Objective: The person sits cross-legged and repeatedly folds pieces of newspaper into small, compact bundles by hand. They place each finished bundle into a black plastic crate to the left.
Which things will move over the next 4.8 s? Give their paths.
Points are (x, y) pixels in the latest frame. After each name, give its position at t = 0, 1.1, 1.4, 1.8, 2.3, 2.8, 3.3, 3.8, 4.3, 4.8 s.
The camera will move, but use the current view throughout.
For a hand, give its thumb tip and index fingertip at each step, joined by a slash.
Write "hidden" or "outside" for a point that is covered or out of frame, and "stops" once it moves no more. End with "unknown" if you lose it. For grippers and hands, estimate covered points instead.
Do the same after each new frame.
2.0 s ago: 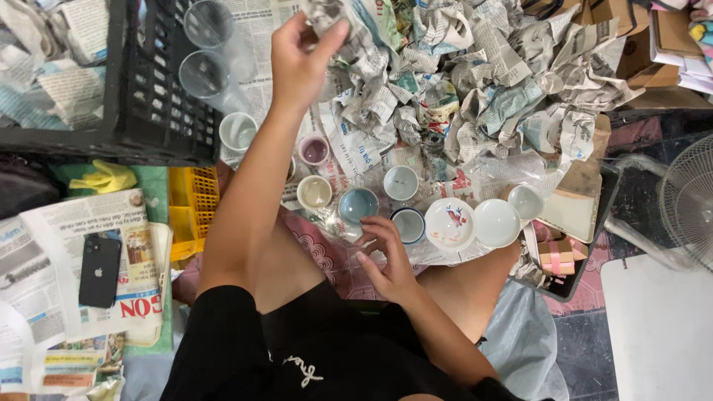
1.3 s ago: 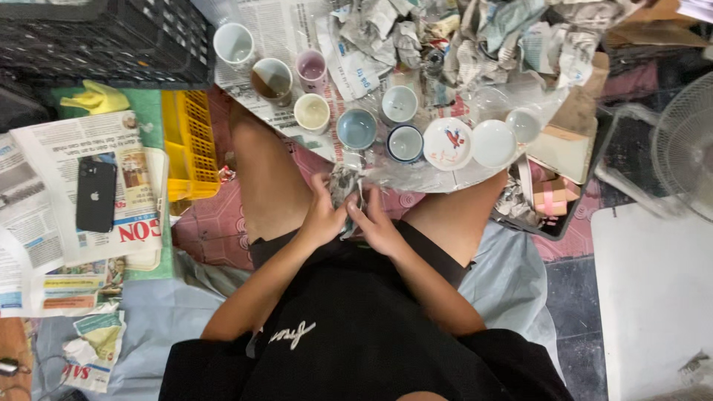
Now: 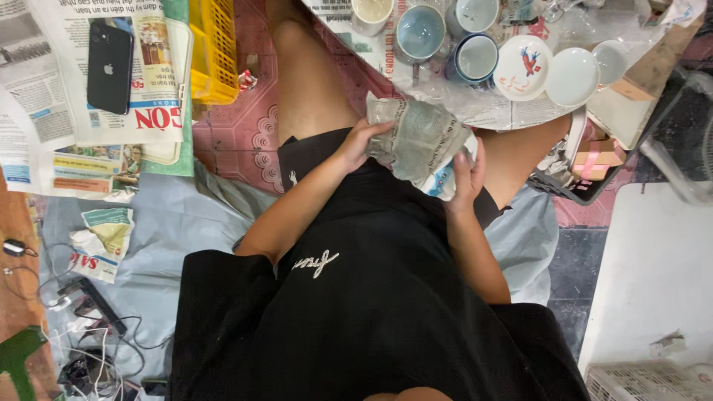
newspaper piece with pale blue print: (423, 145) (371, 182) (382, 175) (373, 177) (374, 176) (370, 169) (407, 164) (357, 108) (391, 128) (397, 147)
small clear glass: (421, 131) (414, 7) (429, 3) (428, 18) (427, 20) (432, 17) (425, 28) stops
left hand: (387, 124)/(397, 121) (435, 22)/outside (441, 13)/outside (437, 29)/outside (436, 30)/(430, 1) (439, 29)/outside (394, 178)/(412, 146) (372, 116)/(378, 90) (380, 121)/(384, 107) (378, 137)/(381, 132)
right hand: (459, 155)/(464, 129) (455, 166)/(454, 166) (463, 169)/(471, 175) (450, 175)/(454, 174) (450, 167)/(455, 172) (447, 168)/(453, 172) (447, 161)/(447, 148) (393, 184)/(428, 97) (421, 127)/(421, 109) (435, 120)/(421, 122)

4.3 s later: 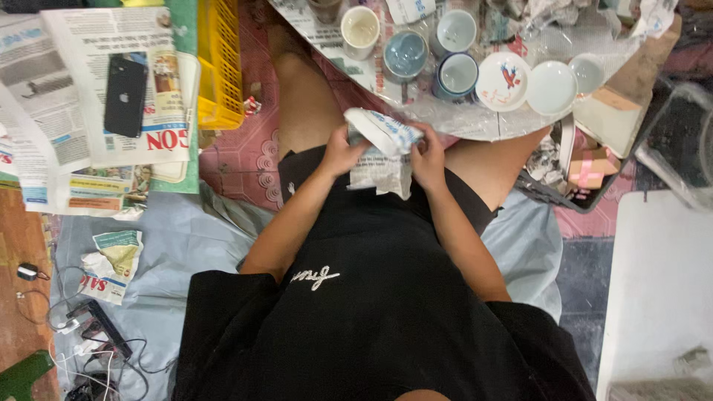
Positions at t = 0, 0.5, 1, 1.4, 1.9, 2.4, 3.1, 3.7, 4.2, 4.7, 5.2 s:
newspaper piece with pale blue print: (381, 147) (387, 164) (383, 165) (391, 147) (385, 141) (384, 133) (391, 143) (397, 157) (394, 172) (393, 150) (391, 155)
left hand: (370, 140)/(373, 127) (369, 156)/(371, 150) (365, 157)/(372, 154) (368, 127)/(381, 122) (376, 137)/(375, 131) (376, 131)/(375, 125) (378, 147)/(383, 137) (392, 149)/(392, 139) (396, 160)/(397, 146) (385, 143)/(385, 134) (382, 148)/(381, 137)
right hand: (409, 144)/(407, 128) (421, 138)/(409, 140) (393, 157)/(399, 148) (405, 145)/(436, 110) (399, 145)/(400, 146) (404, 139)/(405, 135) (410, 138)/(419, 118) (417, 145)/(419, 137) (423, 140)/(419, 139) (395, 152)/(393, 141) (402, 147)/(400, 144)

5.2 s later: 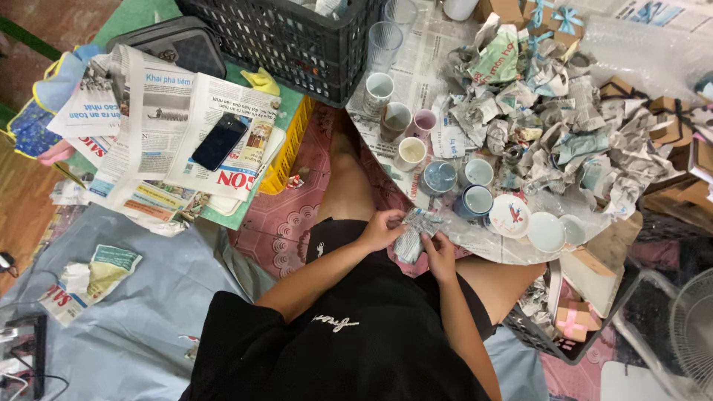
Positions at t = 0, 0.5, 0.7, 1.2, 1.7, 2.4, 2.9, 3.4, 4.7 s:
newspaper piece with pale blue print: (414, 235) (415, 239) (414, 238) (416, 232) (416, 240) (415, 235) (413, 230) (414, 232) (427, 221)
left hand: (413, 225)/(413, 218) (410, 226)/(414, 219) (409, 227)/(414, 220) (410, 226)/(414, 213) (403, 225)/(412, 229) (413, 222)/(417, 218) (408, 213)/(411, 211) (402, 227)/(412, 223) (422, 215)/(425, 209)
right hand: (423, 233)/(420, 231) (424, 235)/(423, 229) (423, 235)/(423, 231) (425, 234)/(425, 228) (429, 234)/(425, 226) (424, 232)/(430, 220) (418, 235)/(417, 231) (422, 235)/(422, 227) (433, 230)/(433, 221)

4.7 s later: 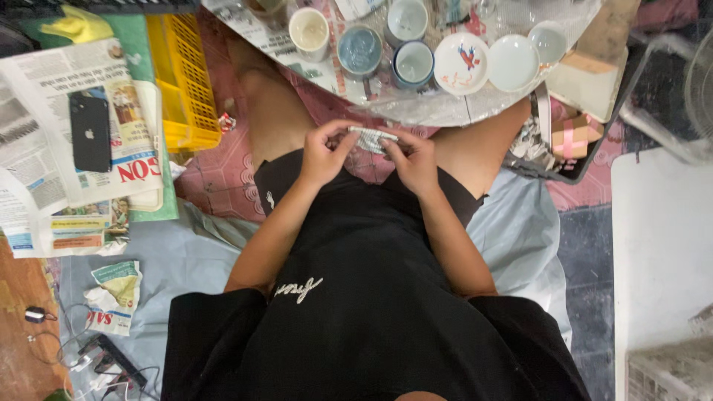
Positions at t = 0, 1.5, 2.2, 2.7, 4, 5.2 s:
newspaper piece with pale blue print: (371, 139) (350, 159) outside hidden hidden hidden
newspaper piece with blue logo: outside outside outside outside outside (365, 136)
left hand: (359, 137)/(360, 128) (339, 163)/(339, 153) outside outside (371, 136)/(368, 105) (354, 158)/(358, 115)
right hand: (384, 144)/(380, 132) (364, 157)/(360, 144) (326, 157)/(317, 124) (320, 144)/(311, 119) outside (360, 163)/(379, 122)

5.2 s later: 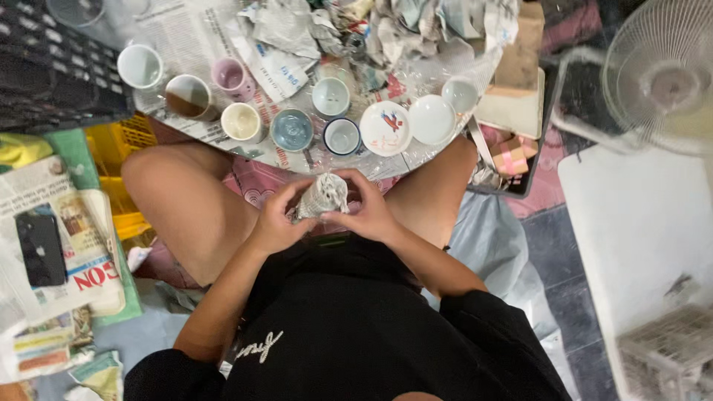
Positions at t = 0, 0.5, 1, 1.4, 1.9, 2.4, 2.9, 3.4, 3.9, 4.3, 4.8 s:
newspaper piece with blue logo: (324, 196) (321, 189) (313, 176) (318, 171) (338, 156) (356, 109) (342, 147) (349, 142) (300, 141) (283, 141) (310, 161)
left hand: (319, 218)/(314, 180) (316, 215)/(310, 167) (299, 175)/(310, 152) (300, 158)/(317, 144) (302, 152)/(332, 147) (335, 148)/(329, 107) (316, 166)/(317, 153) (290, 154)/(299, 139) (306, 159)/(308, 138) (288, 144)/(262, 110) (314, 156)/(295, 117)
right hand: (326, 222)/(334, 182) (337, 227)/(345, 169) (338, 183)/(331, 170) (346, 174)/(356, 156) (376, 140)/(394, 135) (365, 106)/(394, 66) (371, 142)/(376, 117) (398, 138)/(414, 102) (316, 182)/(308, 155) (310, 223)/(296, 204) (331, 255)/(322, 241)

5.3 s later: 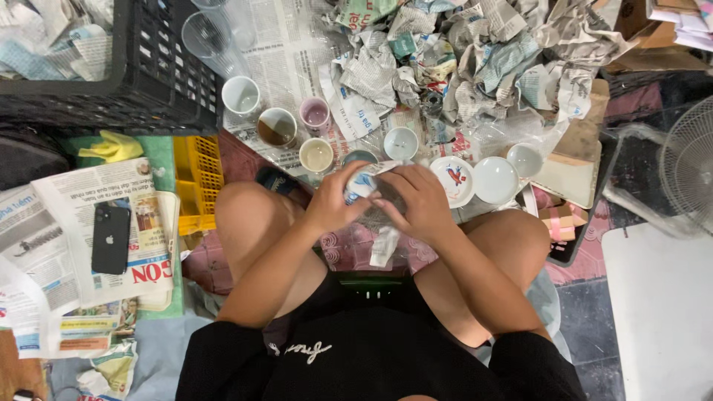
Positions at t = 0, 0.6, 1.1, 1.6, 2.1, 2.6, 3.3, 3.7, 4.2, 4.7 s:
newspaper piece with blue logo: (373, 192) (365, 196) (372, 194) (333, 179) (357, 203) (364, 212) (369, 182) (373, 198) (363, 200) (380, 176)
small white ceramic cup: hidden hidden (370, 200) (435, 121) (407, 129) (399, 133) (390, 136) (390, 136) (390, 136) hidden
left hand: (373, 198)/(369, 164) (343, 161)/(368, 162) (353, 170)/(375, 167) (284, 142)/(318, 130) (314, 163)/(347, 159) (322, 170)/(349, 165) (352, 195)/(352, 158) (353, 187)/(357, 154) (335, 162)/(336, 155) (353, 171)/(352, 163)
right hand: (378, 202)/(382, 178) (374, 203)/(382, 180) (372, 212)/(377, 198) (453, 141)/(448, 134) (419, 128)/(416, 136) (403, 130)/(414, 144) (389, 185)/(393, 139) (402, 166)/(399, 166) (396, 172)/(395, 167) (409, 163)/(425, 135)

